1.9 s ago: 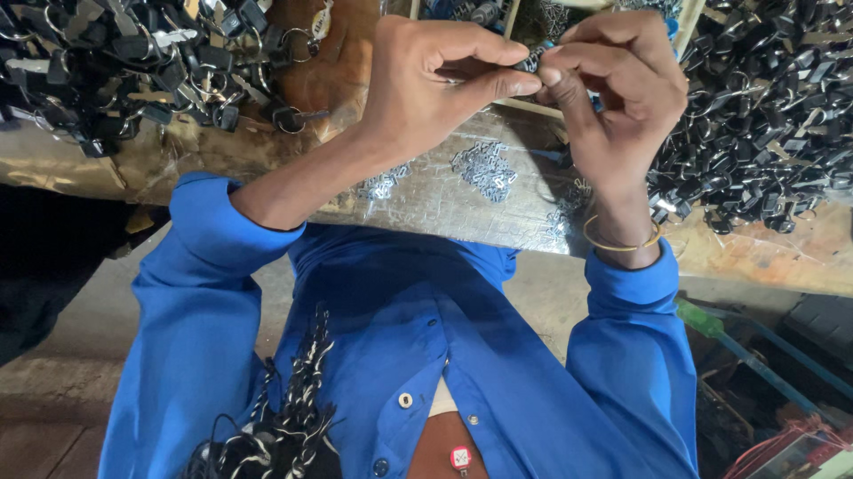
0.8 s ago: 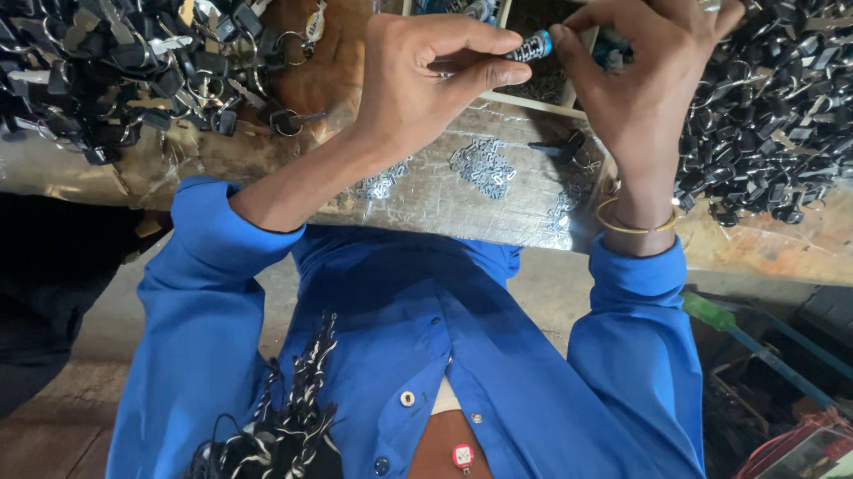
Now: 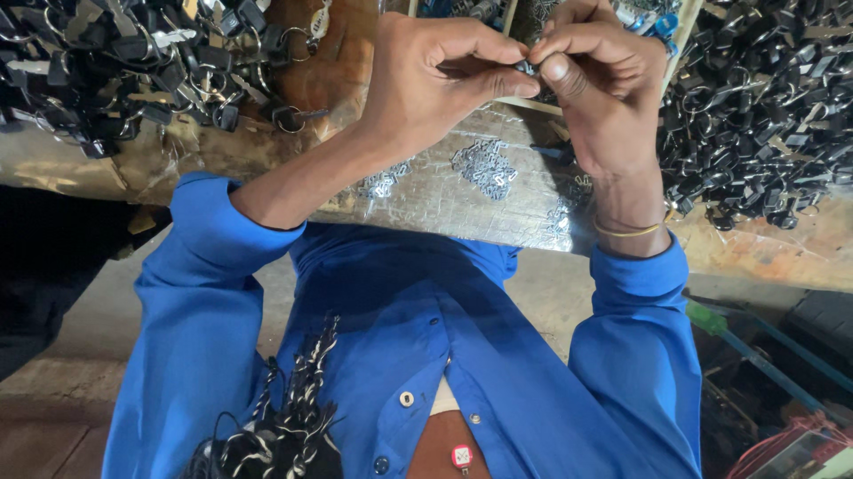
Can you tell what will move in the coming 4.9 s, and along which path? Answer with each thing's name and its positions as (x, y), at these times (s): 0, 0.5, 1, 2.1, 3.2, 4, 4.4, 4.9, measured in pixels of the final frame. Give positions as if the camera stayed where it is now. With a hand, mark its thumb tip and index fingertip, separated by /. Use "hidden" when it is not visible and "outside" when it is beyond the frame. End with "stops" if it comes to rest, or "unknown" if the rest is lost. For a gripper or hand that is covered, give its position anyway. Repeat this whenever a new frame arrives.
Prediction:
metal lock cylinder with blue end: (528, 67) (530, 69) (545, 62) (531, 60) stops
left hand: (525, 80)/(520, 54) (528, 82)/(526, 56) (529, 77)/(530, 45) (530, 63)/(530, 46) (516, 70)/(511, 51) (513, 71)/(509, 50) (519, 72)/(512, 53) (510, 76)/(505, 60)
right hand: (538, 71)/(538, 55) (534, 64)/(540, 55) (571, 40)/(592, 33) (551, 65)/(555, 55) (569, 42)/(568, 33) (555, 48)/(562, 41) (549, 56)/(549, 47) (573, 94)/(568, 71)

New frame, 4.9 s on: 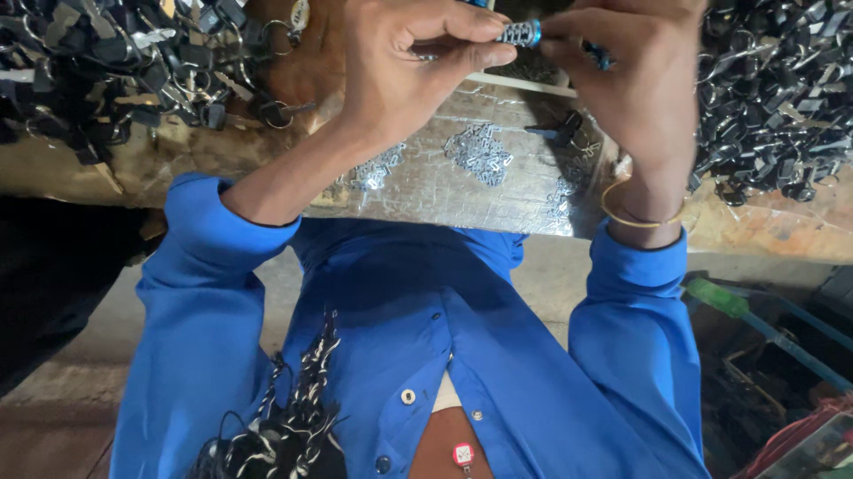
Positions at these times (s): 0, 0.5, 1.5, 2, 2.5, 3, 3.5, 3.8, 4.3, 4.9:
metal lock cylinder with blue end: (520, 33) (480, 127) (431, 243) (438, 247) (455, 269) (443, 249) (444, 246) (448, 255) (437, 248) (439, 246)
black-headed keys on a ring: (562, 130) (548, 159) stops
right hand: (569, 66)/(562, 40) (547, 187)/(555, 167) (474, 261)/(477, 258) (450, 261)/(469, 245) (460, 282)/(465, 272) (478, 268)/(485, 267) (459, 261)/(475, 249) (455, 267)/(473, 255) (472, 255)/(471, 254) (466, 253)/(476, 252)

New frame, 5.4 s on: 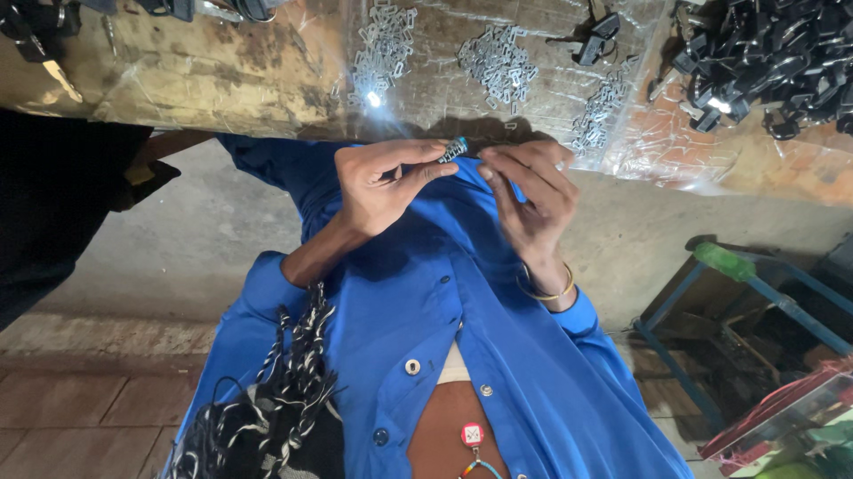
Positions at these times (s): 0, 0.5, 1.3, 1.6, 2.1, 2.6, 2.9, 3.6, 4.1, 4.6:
metal lock cylinder with blue end: (453, 150) (458, 150) (434, 146) (434, 150) (442, 147) (453, 163) (467, 191) (461, 160) (465, 158) (465, 169)
left hand: (444, 167)/(435, 149) (441, 165)/(441, 149) (428, 164)/(416, 148) (428, 168)/(417, 151) (432, 165)/(422, 145) (437, 179)/(434, 164) (453, 203)/(450, 188) (453, 178)/(443, 156) (452, 173)/(450, 154) (453, 185)/(450, 166)
right hand: (480, 168)/(487, 160) (465, 165)/(492, 145) (443, 150)/(442, 130) (438, 138)/(434, 126) (448, 180)/(449, 158) (460, 178)/(495, 164) (504, 188)/(508, 177) (494, 177)/(503, 171) (477, 177)/(486, 156) (497, 178)/(510, 161)

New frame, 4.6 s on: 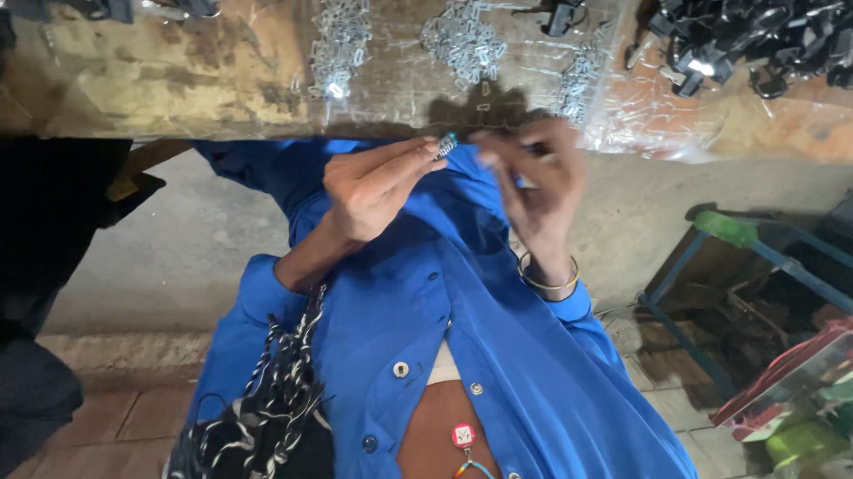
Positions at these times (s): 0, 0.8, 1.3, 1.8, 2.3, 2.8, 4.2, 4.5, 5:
metal lock cylinder with blue end: (445, 145) (431, 130) (440, 125) (457, 155) (430, 116) (432, 135) hidden hidden hidden
black-headed keys on a ring: (561, 16) (561, 16) (561, 16) (561, 16) (555, 103) (468, 140) hidden hidden hidden
black-headed keys on a ring: hidden hidden hidden hidden hidden hidden (816, 43) (683, 15) outside
left hand: (435, 163)/(429, 143) (425, 150)/(412, 130) (429, 145)/(423, 123) (441, 172)/(451, 155) (426, 127)/(423, 100) (416, 138)/(417, 128) outside outside outside
right hand: (480, 152)/(492, 132) (519, 150)/(522, 146) (451, 142)/(464, 125) (457, 168)/(472, 143) (537, 110)/(552, 90) (445, 143)/(454, 125) outside (738, 4)/(761, 9) outside

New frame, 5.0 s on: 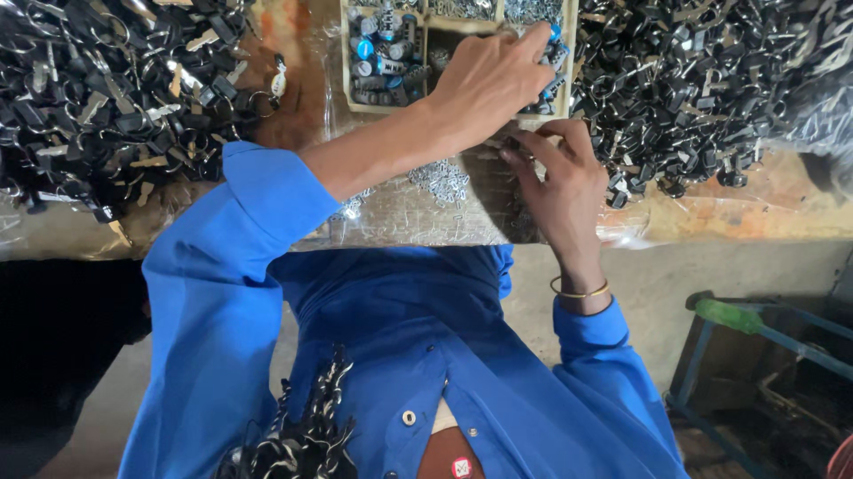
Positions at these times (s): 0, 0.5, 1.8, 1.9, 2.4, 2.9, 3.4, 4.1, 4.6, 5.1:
metal lock cylinder with blue end: hidden hidden (428, 12) (430, 15) (430, 14) (431, 22) (429, 26) (439, 11) (440, 24) (436, 31)
right hand: (512, 155)/(521, 135) (487, 76)/(483, 59) (448, 10)/outside (445, 11)/outside (448, 10)/outside (444, 20)/(444, 8) (435, 23)/(437, 15) outside (452, 25)/(456, 13) (446, 27)/(448, 13)

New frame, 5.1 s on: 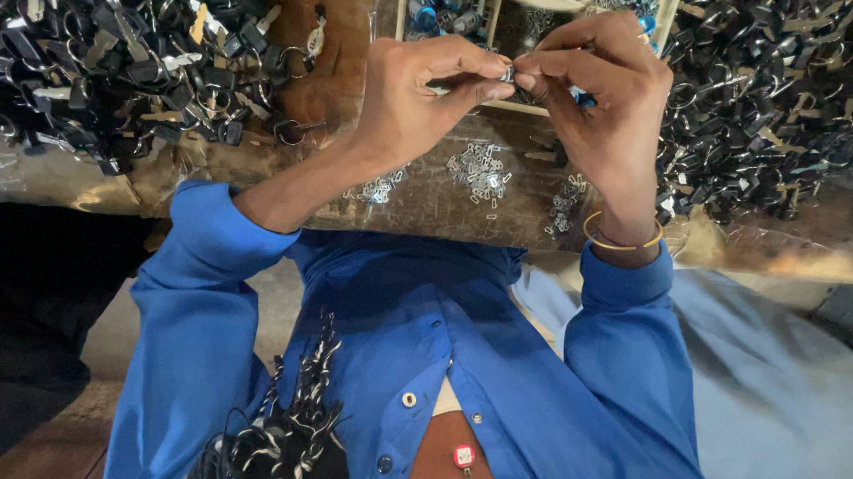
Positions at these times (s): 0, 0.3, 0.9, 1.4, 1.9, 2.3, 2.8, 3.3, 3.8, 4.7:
metal lock cylinder with blue end: (508, 75) (511, 74) (511, 70) (512, 68) (512, 69) (487, 32) (404, 206) (357, 216) (352, 215) (363, 190)
left hand: (502, 83)/(500, 64) (502, 83)/(500, 65) (496, 83)/(491, 67) (494, 83)/(489, 69) (492, 82)/(486, 67) (466, 52)/(455, 37) (391, 219)/(376, 211) (354, 231)/(337, 228) (350, 229)/(333, 225) (354, 203)/(338, 191)
right hand: (521, 75)/(529, 64) (533, 71)/(532, 65) (541, 69)/(537, 60) (552, 59)/(549, 42) (540, 74)/(537, 68) (660, 73)/(686, 66) (651, 228)/(663, 223) (622, 241)/(632, 241) (612, 240)/(622, 239) (592, 225)/(604, 213)

